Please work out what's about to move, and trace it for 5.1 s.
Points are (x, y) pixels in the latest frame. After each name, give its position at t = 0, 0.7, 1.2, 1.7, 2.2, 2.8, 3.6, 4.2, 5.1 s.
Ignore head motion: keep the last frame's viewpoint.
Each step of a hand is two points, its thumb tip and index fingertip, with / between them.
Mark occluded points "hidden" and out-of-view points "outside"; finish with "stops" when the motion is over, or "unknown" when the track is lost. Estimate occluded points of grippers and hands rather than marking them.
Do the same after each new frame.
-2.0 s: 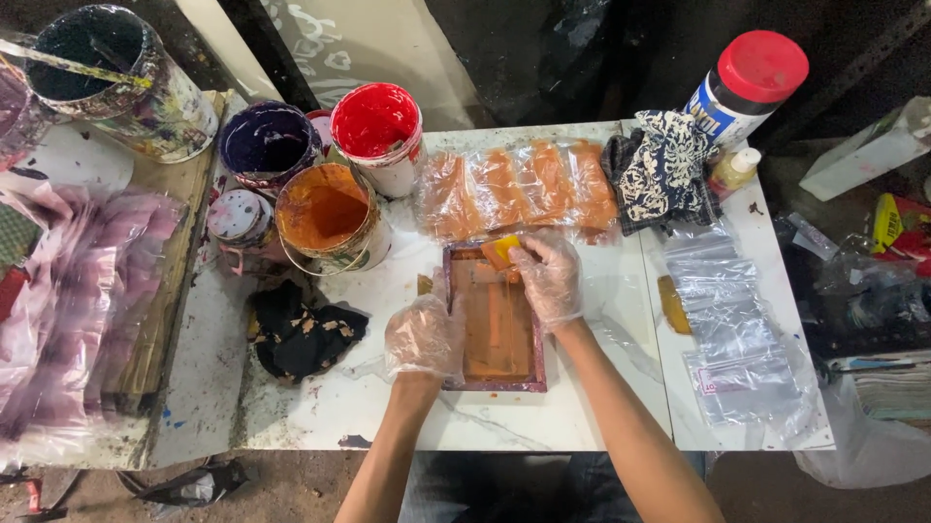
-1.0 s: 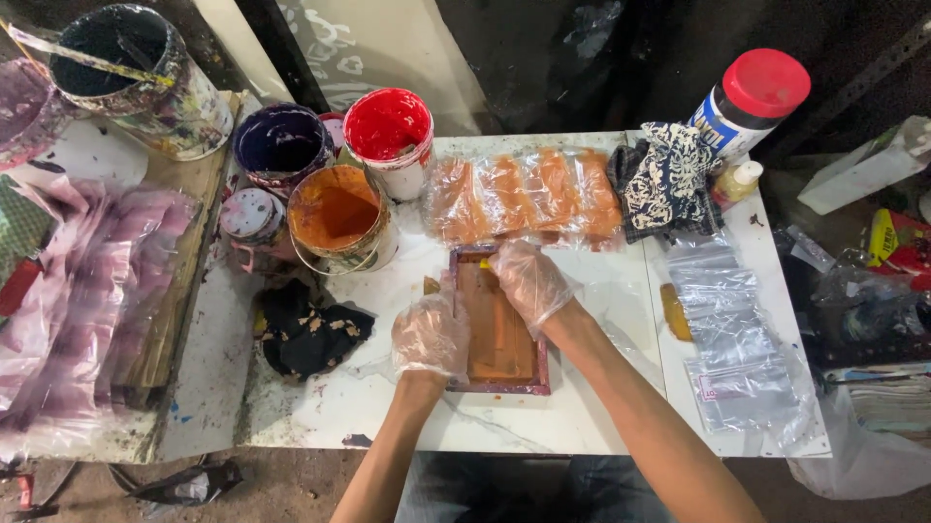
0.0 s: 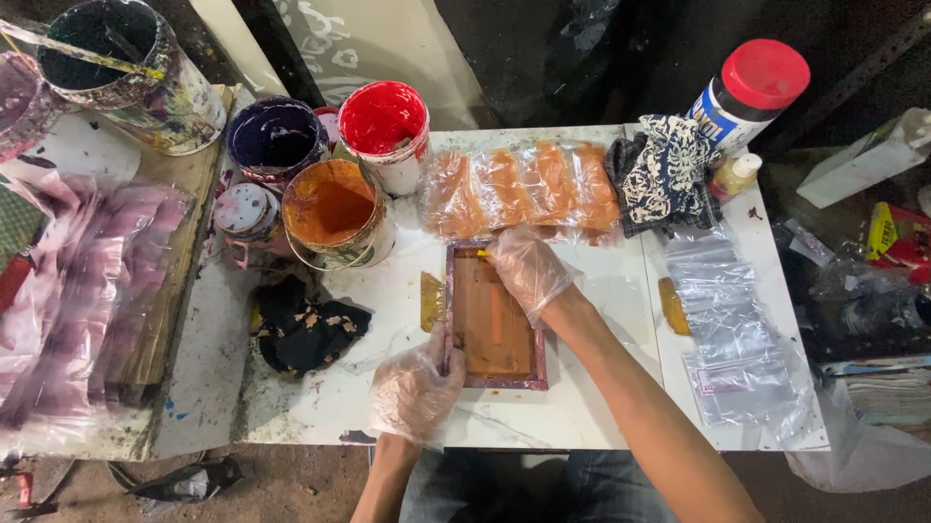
small yellow squeegee: (487, 253) (487, 256) (486, 272) (491, 333) (487, 273) (492, 345) (493, 350) (498, 286) (501, 317)
left hand: (456, 350)/(435, 316) (452, 312)/(438, 292) (453, 285)/(444, 263) (454, 284)/(446, 259) stops
right hand: (525, 298)/(530, 259) (497, 263)/(501, 266) (488, 276)/(500, 285) (494, 333)/(504, 338) (500, 280)/(503, 284) (497, 345)/(503, 352) (506, 352)/(510, 371) (494, 299)/(504, 300) (509, 325)/(497, 320)

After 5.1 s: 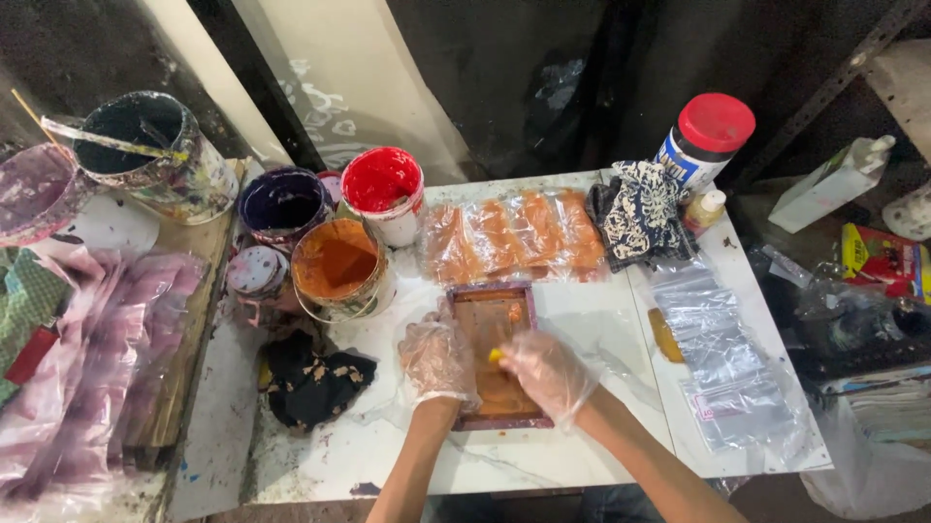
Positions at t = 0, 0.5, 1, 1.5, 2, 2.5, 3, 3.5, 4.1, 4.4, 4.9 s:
small yellow squeegee: (498, 356) (487, 348) (488, 360) (488, 356) (492, 346) (488, 352) (489, 393) (483, 326) (495, 375) (483, 315) (491, 378)
right hand: (505, 362)/(494, 359) (497, 347)/(497, 365) (494, 361)/(486, 360) (491, 355)/(489, 367) (494, 355)/(493, 358) (489, 353)/(498, 362) (501, 397)/(501, 401) (492, 335)/(492, 341) (506, 378)/(509, 380) (495, 319)/(490, 320) (518, 379)/(516, 375)

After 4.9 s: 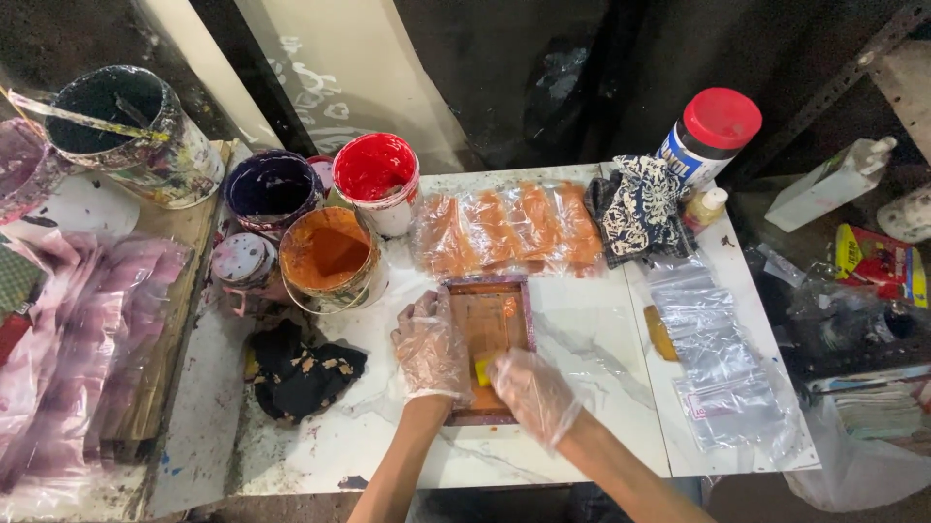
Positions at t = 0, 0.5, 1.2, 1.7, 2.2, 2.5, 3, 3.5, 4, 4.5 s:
small yellow squeegee: (486, 372) (494, 378) (481, 311) (488, 362) (484, 327) (480, 316) (485, 381) (477, 297) (480, 352) (484, 393)
right hand: (514, 373)/(511, 368) (503, 382)/(506, 385) (489, 319)/(493, 326) (500, 360)/(508, 371) (490, 334)/(500, 336) (500, 311)/(501, 323) (495, 382)/(503, 393) (494, 296)/(501, 309) (496, 357)/(500, 368) (500, 393)/(499, 394)

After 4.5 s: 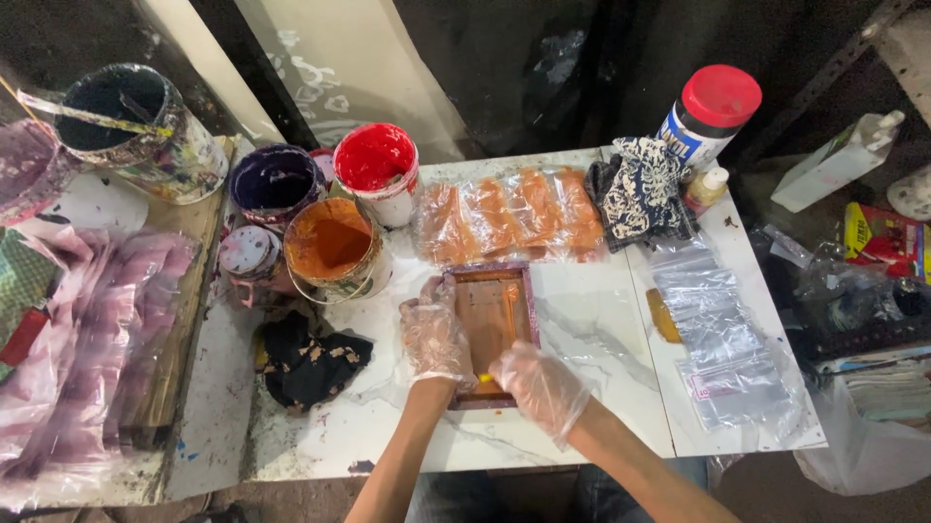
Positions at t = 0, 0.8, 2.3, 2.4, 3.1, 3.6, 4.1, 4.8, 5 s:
purple wooden screen-printing frame: (490, 336) (493, 332) (417, 354) (410, 359) (391, 361) (400, 359) (451, 355) (504, 324) (523, 304)
small yellow squeegee: (489, 378) (487, 267) (395, 276) (388, 279) (366, 281) (377, 276) (438, 273) (505, 272) (538, 236)
left hand: (447, 323)/(448, 277) (446, 313)/(440, 272) (364, 327)/(359, 324) (356, 331)/(363, 341) (335, 335)/(342, 355) (346, 331)/(350, 339) (407, 331)/(396, 330) (478, 288)/(458, 296) (483, 286)/(463, 293)
right hand: (504, 377)/(503, 379) (533, 250)/(527, 230) (590, 265)/(560, 226) (581, 259)/(558, 230) (440, 300)/(448, 309) (422, 275)/(440, 311) (481, 254)/(479, 258) (502, 274)/(511, 272) (546, 243)/(553, 236)

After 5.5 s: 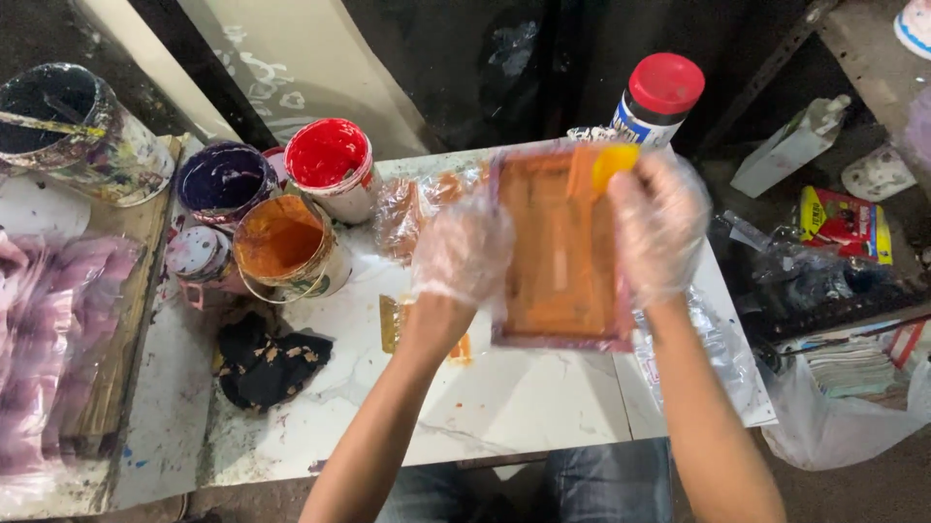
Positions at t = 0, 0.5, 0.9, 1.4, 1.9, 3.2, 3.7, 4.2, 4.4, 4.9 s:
purple wooden screen-printing frame: (561, 247) (511, 328) (500, 329) (501, 327) (502, 324) stops
small yellow squeegee: (607, 167) (524, 267) (513, 272) stops
left hand: (473, 271)/(455, 277) (468, 310)/(453, 306) (454, 312)/(438, 299) (456, 309)/(441, 308) (457, 298)/(436, 293) (428, 288)/(423, 283) (457, 306)/(449, 294) (466, 305)/(456, 273) (465, 327)/(464, 279) (463, 321)/(456, 269)
right hand: (608, 175)/(613, 166) (536, 265)/(537, 255) (526, 271)/(527, 268) stops

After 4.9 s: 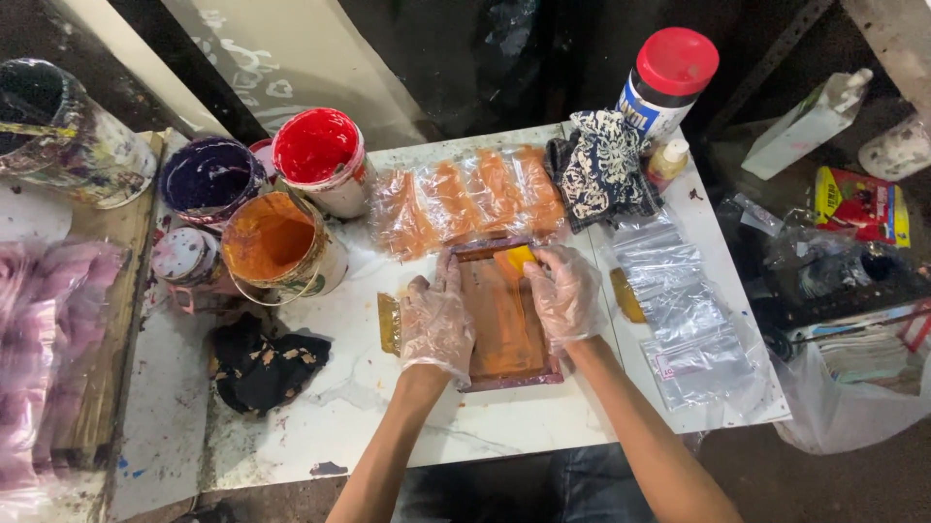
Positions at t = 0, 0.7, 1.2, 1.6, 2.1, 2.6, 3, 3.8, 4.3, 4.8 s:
small yellow squeegee: (515, 260) (484, 290) (493, 342) (488, 283) (496, 354) (483, 269) (493, 337) (480, 273) (499, 361) (486, 278)
right hand: (525, 262)/(530, 255) (495, 293)/(500, 304) (494, 342)/(506, 353) (503, 287)/(506, 294) (523, 338)/(540, 341) (503, 266)/(509, 275) (513, 324)/(527, 329) (482, 278)/(490, 282) (509, 360)/(516, 379) (495, 285)/(501, 286)

